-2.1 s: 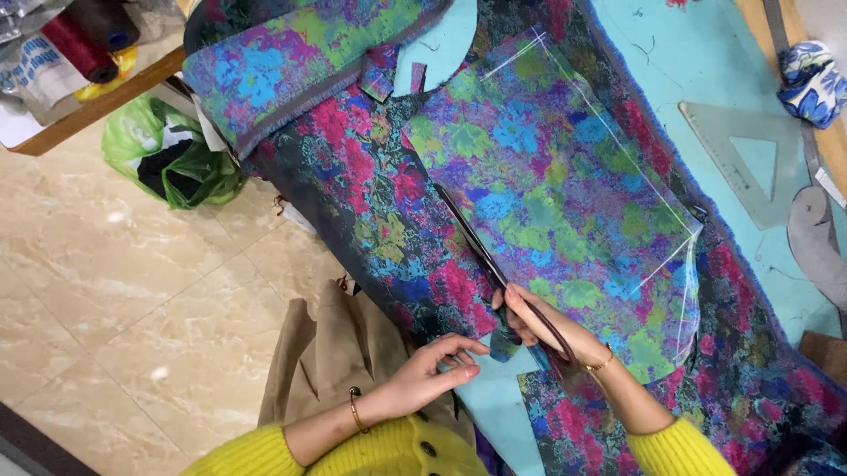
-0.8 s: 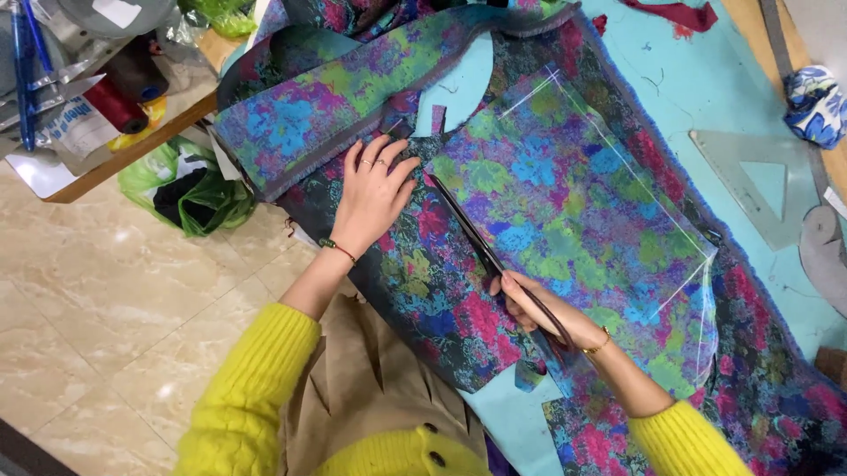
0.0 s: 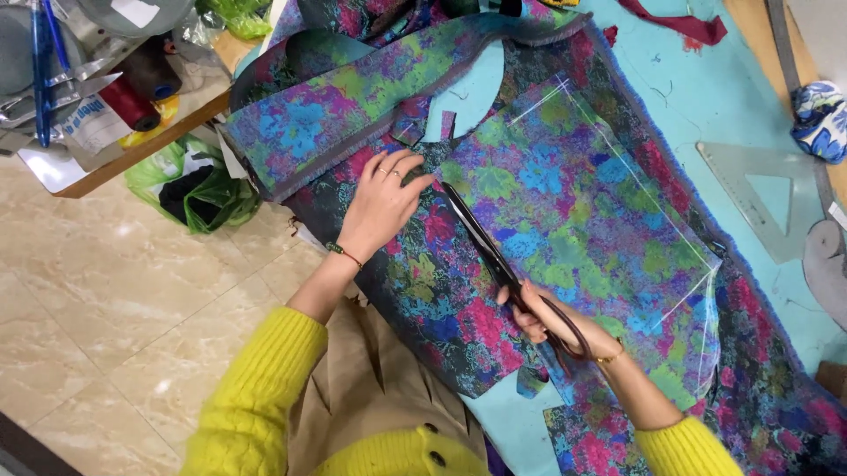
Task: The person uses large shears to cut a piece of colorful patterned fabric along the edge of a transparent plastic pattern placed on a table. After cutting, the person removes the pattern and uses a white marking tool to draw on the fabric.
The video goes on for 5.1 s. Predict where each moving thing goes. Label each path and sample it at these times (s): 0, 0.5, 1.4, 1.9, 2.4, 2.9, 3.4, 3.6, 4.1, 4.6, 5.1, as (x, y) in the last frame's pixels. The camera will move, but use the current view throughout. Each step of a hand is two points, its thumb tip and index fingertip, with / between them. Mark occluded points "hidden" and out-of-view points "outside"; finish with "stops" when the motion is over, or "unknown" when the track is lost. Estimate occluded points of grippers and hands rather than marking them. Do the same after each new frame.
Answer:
large tailor's shears: (511, 279) (508, 273) (509, 268) (499, 262) (506, 302) (550, 463) outside outside outside (378, 371) (363, 297)
large dark floral fabric: (664, 175) (664, 175) (664, 175) (664, 175) (664, 175) (739, 306) (754, 339) (759, 343) (744, 328) (745, 327) (746, 297)
left hand: (414, 190)/(428, 179) (416, 191)/(428, 188) (415, 190)/(426, 187) (417, 190)/(425, 186) (423, 195)/(430, 187) (504, 385)/(512, 352) (426, 337)/(437, 313) (349, 254)/(350, 235) (445, 281)/(426, 227) (386, 248)/(383, 227) (372, 194)/(342, 191)
right hand: (521, 276)/(499, 301) (517, 276)/(495, 290) (512, 270)/(499, 279) (499, 262)/(492, 283) (513, 319)/(498, 330) outside/(519, 468) outside outside outside (375, 408)/(357, 358) (376, 321)/(352, 282)

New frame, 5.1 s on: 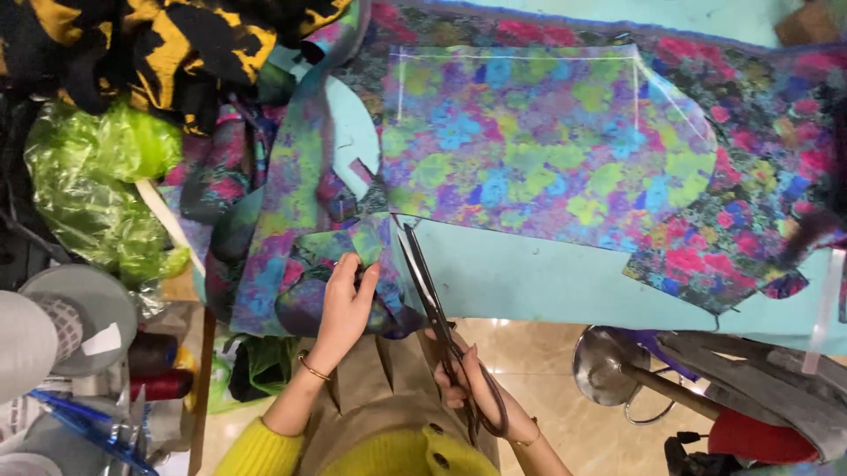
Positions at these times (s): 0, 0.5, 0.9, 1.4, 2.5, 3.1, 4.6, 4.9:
large tailor's shears: (443, 335) (421, 327) (415, 315) (397, 290) (399, 275) (403, 262) (388, 211) (388, 195)
large dark floral fabric: (682, 56) (665, 53) (656, 53) (652, 55) (661, 54) (662, 51) (661, 43) (660, 43)
left hand: (376, 266)/(356, 285) (364, 267)/(345, 288) (358, 275)/(336, 291) (353, 275)/(332, 292) (346, 277)/(327, 293) (345, 281)/(332, 293) (337, 285)/(319, 298) (336, 284)/(318, 299)
right hand: (468, 343)/(426, 331) (430, 331)/(404, 320) (428, 322)/(399, 311) (411, 292)/(386, 298) (405, 276)/(397, 300) (417, 256)/(410, 291) (387, 211)/(376, 238) (387, 190)/(373, 217)

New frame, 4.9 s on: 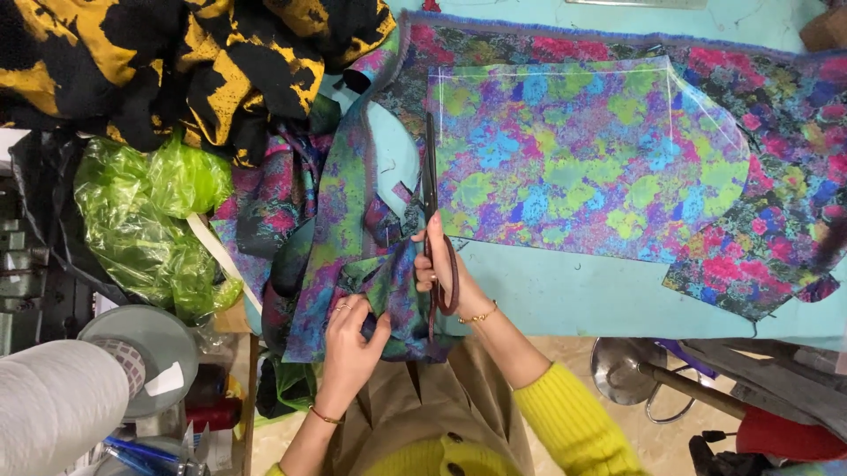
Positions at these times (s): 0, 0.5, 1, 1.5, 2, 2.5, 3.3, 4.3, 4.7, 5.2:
large tailor's shears: (433, 221) (431, 206) (429, 193) (429, 176) (428, 163) (433, 158) (635, 258) (777, 66) (715, 39) (741, 41)
large dark floral fabric: (715, 66) (715, 62) (713, 61) (712, 56) (714, 58) (729, 61) (811, 68) (768, 53) stops
left hand: (384, 312)/(366, 328) (382, 313)/(365, 329) (382, 314)/(365, 329) (382, 314)/(367, 328) (383, 315)/(366, 329) (385, 313)/(365, 333) (436, 233)/(414, 212) (671, 125)/(648, 84) stops
right hand: (433, 217)/(416, 243) (430, 202)/(418, 231) (429, 187)/(418, 216) (428, 170)/(419, 203) (426, 155)/(418, 188) (438, 147)/(418, 182) (653, 253)/(606, 261) (802, 65)/(751, 70) (745, 36)/(686, 53) (771, 37)/(716, 47)

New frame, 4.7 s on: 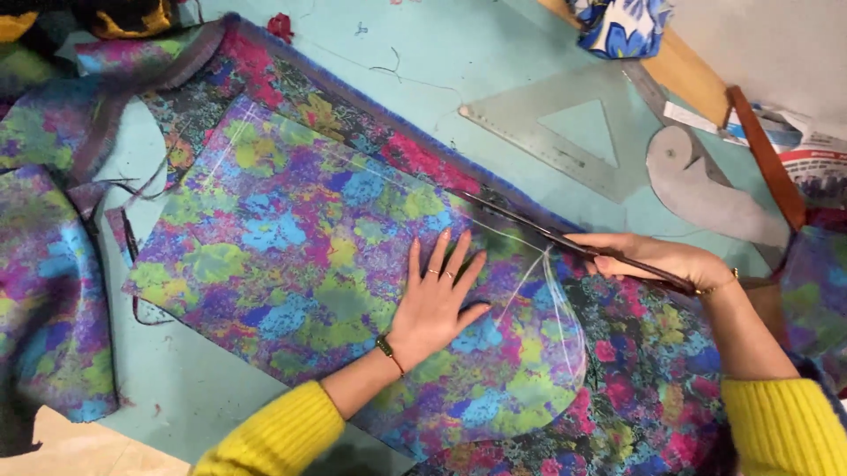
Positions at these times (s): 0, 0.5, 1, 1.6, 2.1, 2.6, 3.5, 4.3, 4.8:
large tailor's shears: (580, 249) (610, 266) (620, 259) (620, 262) (620, 263) (594, 257) (585, 254) (561, 240) (538, 231)
left hand: (492, 307)/(486, 253) (493, 306)/(488, 250) (513, 303)/(512, 242) (513, 301)/(512, 242) (513, 300)/(510, 240) (514, 299)/(506, 236) (512, 297)/(503, 235) (437, 238)/(418, 185) (393, 210)/(370, 165)
right hand: (596, 268)/(557, 243) (630, 284)/(593, 255) (633, 277)/(595, 252) (628, 285)/(595, 252) (623, 284)/(595, 256) (606, 277)/(572, 248) (594, 273)/(562, 245) (566, 256)/(539, 231) (540, 246)/(521, 219)

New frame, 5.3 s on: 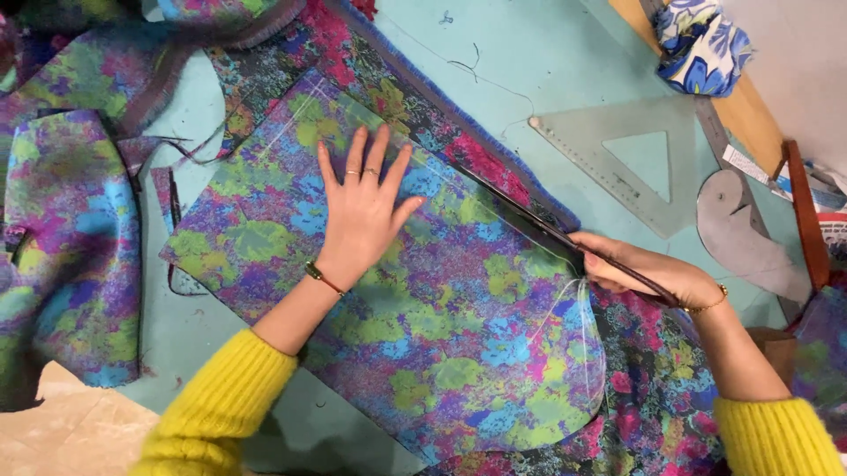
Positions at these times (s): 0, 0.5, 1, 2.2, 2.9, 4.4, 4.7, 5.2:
large tailor's shears: (578, 247) (556, 231) (536, 222) (503, 198) (479, 185) (441, 176) (440, 172) (519, 131)
left hand: (428, 197)/(409, 149) (418, 193)/(401, 141) (413, 191)/(386, 137) (407, 184)/(372, 130) (403, 184)/(368, 128) (393, 178)/(374, 133) (394, 179)/(375, 135) (398, 188)/(381, 144)
right hand: (585, 264)/(564, 234) (559, 248)/(554, 258) (534, 236)/(530, 238) (492, 210)/(486, 199) (451, 180)/(457, 185) (412, 176)/(441, 206) (410, 175)/(444, 207) (503, 167)/(527, 118)

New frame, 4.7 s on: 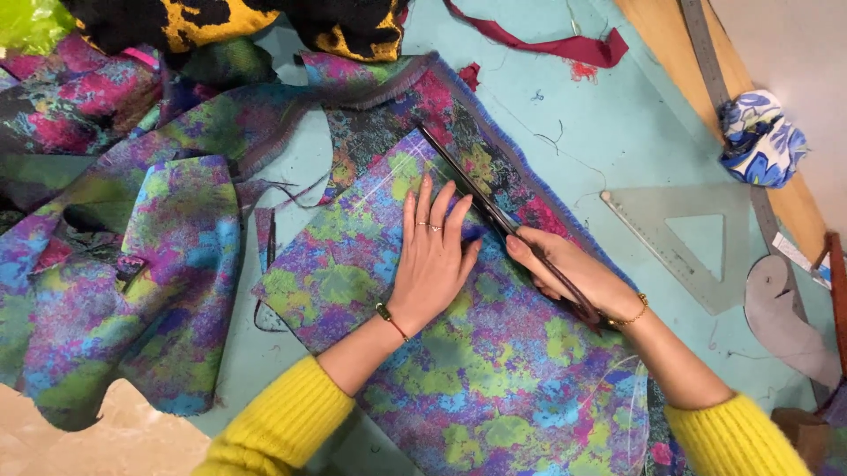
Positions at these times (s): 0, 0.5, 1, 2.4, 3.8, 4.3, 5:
large tailor's shears: (512, 230) (584, 195) stops
chalk-marked fabric sleeve piece: (461, 331) (461, 331) (461, 331) (481, 355) (448, 425) (440, 422) (440, 430)
large dark floral fabric: (545, 209) (545, 209) (545, 209) outside outside stops
left hand: (478, 237)/(471, 197) (477, 244)/(472, 204) (474, 248)/(480, 207) outside outside outside outside
right hand: (504, 241)/(527, 270) (577, 234)/(604, 191) (651, 411)/(680, 398) outside outside outside outside

